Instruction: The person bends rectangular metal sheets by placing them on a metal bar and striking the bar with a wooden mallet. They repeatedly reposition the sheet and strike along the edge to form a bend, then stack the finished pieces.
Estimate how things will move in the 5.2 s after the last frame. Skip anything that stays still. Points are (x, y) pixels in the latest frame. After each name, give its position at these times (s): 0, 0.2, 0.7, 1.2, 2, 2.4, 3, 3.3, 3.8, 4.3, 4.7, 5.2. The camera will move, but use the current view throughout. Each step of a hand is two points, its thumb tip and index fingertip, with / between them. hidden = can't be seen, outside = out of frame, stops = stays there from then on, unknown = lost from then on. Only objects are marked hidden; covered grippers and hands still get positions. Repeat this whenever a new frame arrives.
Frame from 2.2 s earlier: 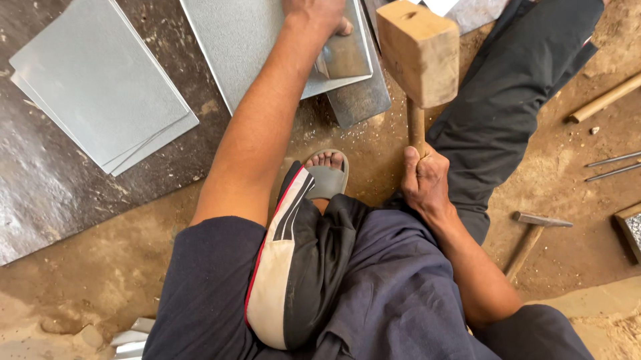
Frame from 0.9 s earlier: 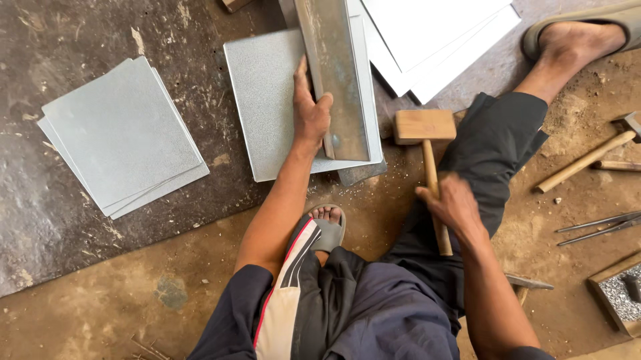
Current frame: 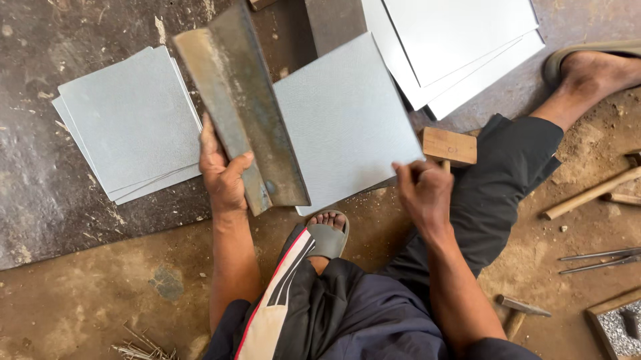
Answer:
wooden mallet: (448, 155) (448, 155) (448, 155) (448, 155) (450, 47) (414, 40) (400, 42) (440, 62) (440, 148) (431, 179) (430, 178) (428, 131)
steel angle bar: (245, 115) (297, 135) (360, 138) (369, 133) (379, 122) (378, 117) (380, 122) (368, 118) (370, 132) (373, 144) (375, 138) (370, 127)
square galvanized metal sheet: (335, 125) (333, 125) (307, 128) (311, 115) stops
left hand: (248, 157)/(210, 111) (292, 166)/(271, 115) (347, 128)/(315, 92) (379, 125)/(394, 91) (374, 107)/(397, 101) (377, 109)/(394, 98) (373, 79)/(380, 43) (347, 90)/(323, 55) (348, 96)/(325, 63) (348, 102)/(336, 78) (355, 96)/(338, 70) (351, 96)/(328, 65)
right hand: (398, 160)/(400, 170) (389, 123)/(403, 130) (384, 126)/(386, 101) (414, 150)/(428, 135) (438, 127)/(425, 158) (421, 114)/(420, 143) (417, 108)/(419, 139) (429, 138)/(422, 166) (437, 216)/(427, 242) (436, 248)/(428, 267) (429, 248)/(424, 261) (429, 204)/(428, 223)

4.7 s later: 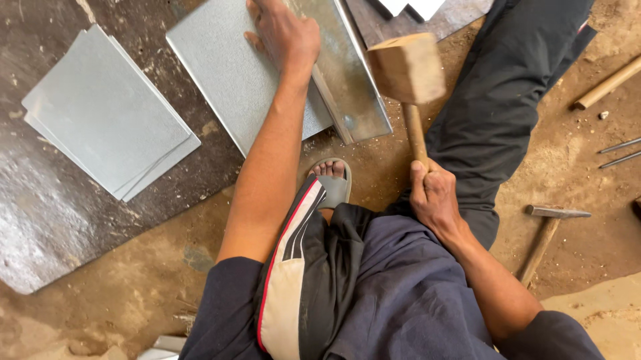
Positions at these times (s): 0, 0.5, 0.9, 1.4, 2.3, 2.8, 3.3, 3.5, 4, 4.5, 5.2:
wooden mallet: (408, 85) (392, 28) outside outside (422, 38) (437, 57) (437, 57) (437, 57) (437, 57) (439, 59) outside
steel angle bar: (338, 57) (330, 45) (325, 38) (323, 34) (295, 54) (291, 65) (256, 55) (308, 69) (329, 21) (333, 24) (344, 14)
square galvanized metal sheet: (260, 60) (260, 60) (260, 60) (260, 60) (261, 39) (270, 50) (284, 30) (289, 40) (269, 34) (275, 30) (275, 30)
left hand: (297, 12)/outside (296, 13)/outside (293, 5)/outside (294, 12)/outside (267, 48)/(236, 13) (273, 69)/(240, 25) (243, 62)/(194, 8) (291, 66)/(257, 17) (309, 13)/outside (331, 3)/outside outside
right hand: (416, 163)/(416, 179) (405, 115)/(411, 138) (395, 74)/(403, 101) (381, 32)/(390, 64) (426, 119)/(422, 154) (331, 37)/(346, 58) (381, 65)/(378, 68) (384, 38)/(390, 10) (345, 39)/(350, 2) (426, 102)/(443, 95) outside/(393, 35)

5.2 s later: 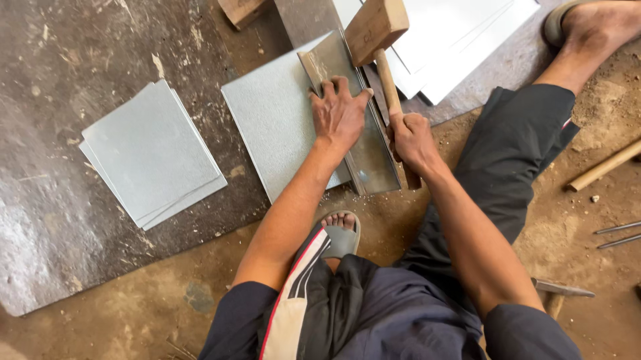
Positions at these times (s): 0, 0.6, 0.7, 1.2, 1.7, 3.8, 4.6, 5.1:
wooden mallet: (378, 45) (385, 17) (365, 33) (380, 52) (370, 42) (427, 157) (403, 74) (474, 63)
steel angle bar: (354, 115) (353, 109) (352, 110) (354, 111) (356, 114) (368, 132) (361, 108) (361, 100)
left hand: (354, 106)/(365, 93) (354, 103)/(366, 86) (355, 102)/(366, 88) (356, 102)/(368, 88) (357, 104)/(370, 91) (334, 90)/(317, 70) (335, 83)/(305, 56) (339, 84)/(301, 64)
right hand: (394, 110)/(392, 139) (389, 90)/(391, 118) (389, 92)/(393, 119) (400, 118)/(404, 149) (396, 110)/(402, 125) (439, 222)/(438, 240) (421, 146)/(423, 162) (469, 148)/(445, 172)

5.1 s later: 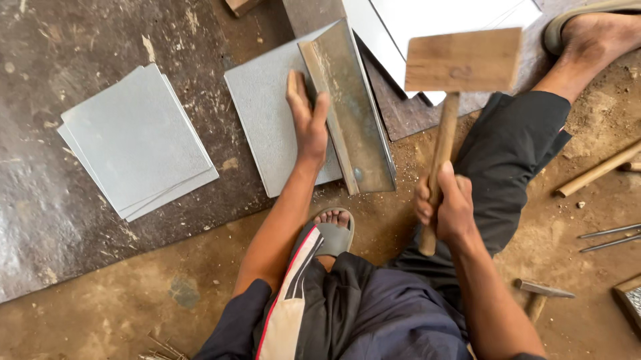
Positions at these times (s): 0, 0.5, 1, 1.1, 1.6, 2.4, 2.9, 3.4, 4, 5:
wooden mallet: (456, 85) (434, 139) (467, 146) (467, 146) (467, 146) (467, 146) (477, 137) outside outside outside
steel angle bar: (349, 110) (320, 120) (318, 119) (295, 117) (311, 129) (364, 103) (361, 101) (368, 93) (372, 92) (382, 93)
square galvanized metal sheet: (301, 108) (307, 106) (323, 105) (335, 99) (312, 104) (311, 92) stops
left hand: (328, 93)/(292, 71) (305, 121)/(282, 92) (311, 132)/(288, 84) (287, 139)/(256, 89) (307, 140)/(283, 92) (337, 74)/(346, 25) (357, 72)/(376, 59) (366, 75)/(385, 55) (370, 70)/(387, 54) (386, 83)/(403, 61)
right hand: (448, 164)/(425, 185) (438, 197)/(431, 231) (362, 109)/(364, 117) (373, 111)/(381, 133) (393, 118)/(410, 123) (417, 134)/(430, 126) (459, 164)/(471, 160) (449, 76)/(431, 113) (438, 63)/(431, 97) (450, 68)/(442, 109)

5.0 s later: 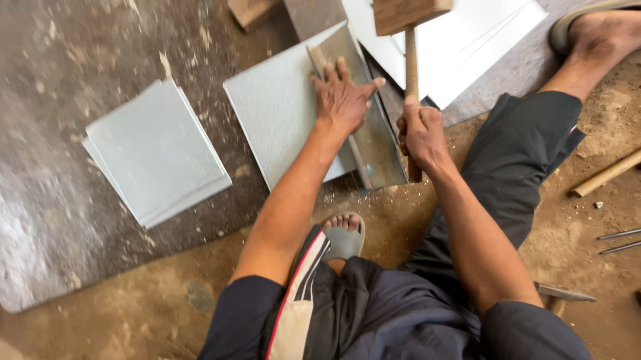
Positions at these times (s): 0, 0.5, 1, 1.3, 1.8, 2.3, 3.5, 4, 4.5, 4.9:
wooden mallet: (411, 25) (407, 35) (376, 47) (415, 51) (439, 112) (457, 153) (418, 54) (483, 76) (446, 118) (454, 121)
steel angle bar: (361, 110) (361, 108) (363, 112) (360, 110) (363, 118) (367, 129) (365, 104) (348, 108) (302, 118) (258, 213)
square galvanized metal sheet: (301, 108) (301, 108) (301, 108) (301, 108) (301, 108) (301, 108) (301, 108) (316, 105) (304, 104) (305, 111)
left hand: (363, 102)/(377, 83) (367, 91)/(377, 86) (356, 91)/(375, 71) (338, 94)/(307, 66) (334, 94)/(312, 70) (330, 99)/(307, 69) (344, 87)/(315, 57) (312, 101)/(303, 80) (302, 118)/(270, 82) (256, 215)/(241, 191)
right hand: (412, 90)/(409, 123) (410, 105)/(412, 135) (397, 106)/(410, 139) (418, 130)/(414, 152) (438, 184)/(431, 210) (448, 218)/(440, 245) (426, 132)/(429, 158) (462, 157)/(441, 179) (411, 160)/(423, 166) (391, 147)/(394, 147)

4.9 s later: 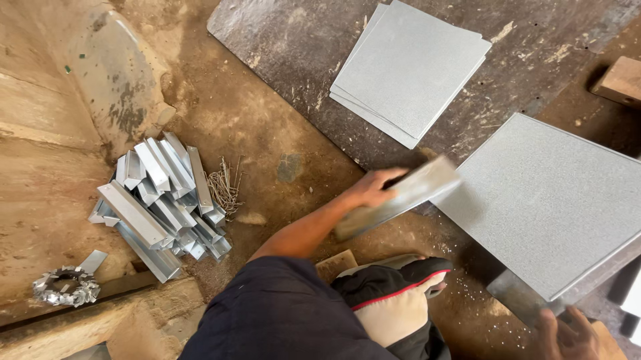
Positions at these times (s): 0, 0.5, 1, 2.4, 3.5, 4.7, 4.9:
steel angle bar: (401, 197) (362, 202) (362, 202) (362, 202) (368, 214) (576, 244) (622, 275)
square galvanized metal sheet: (541, 205) (563, 167) (424, 84) (452, 65) stops
square galvanized metal sheet: outside outside outside outside (622, 229) outside outside
left hand: (393, 194)/(407, 170) (462, 225)/(471, 187) (399, 129)/(394, 130) (566, 188)/(582, 202) (365, 232)/(375, 221) (557, 236)/(578, 206) (626, 253)/outside
right hand: (559, 313)/(559, 314) (534, 251)/(544, 235) (518, 329)/(514, 318) (631, 292)/outside (635, 297)/outside outside outside

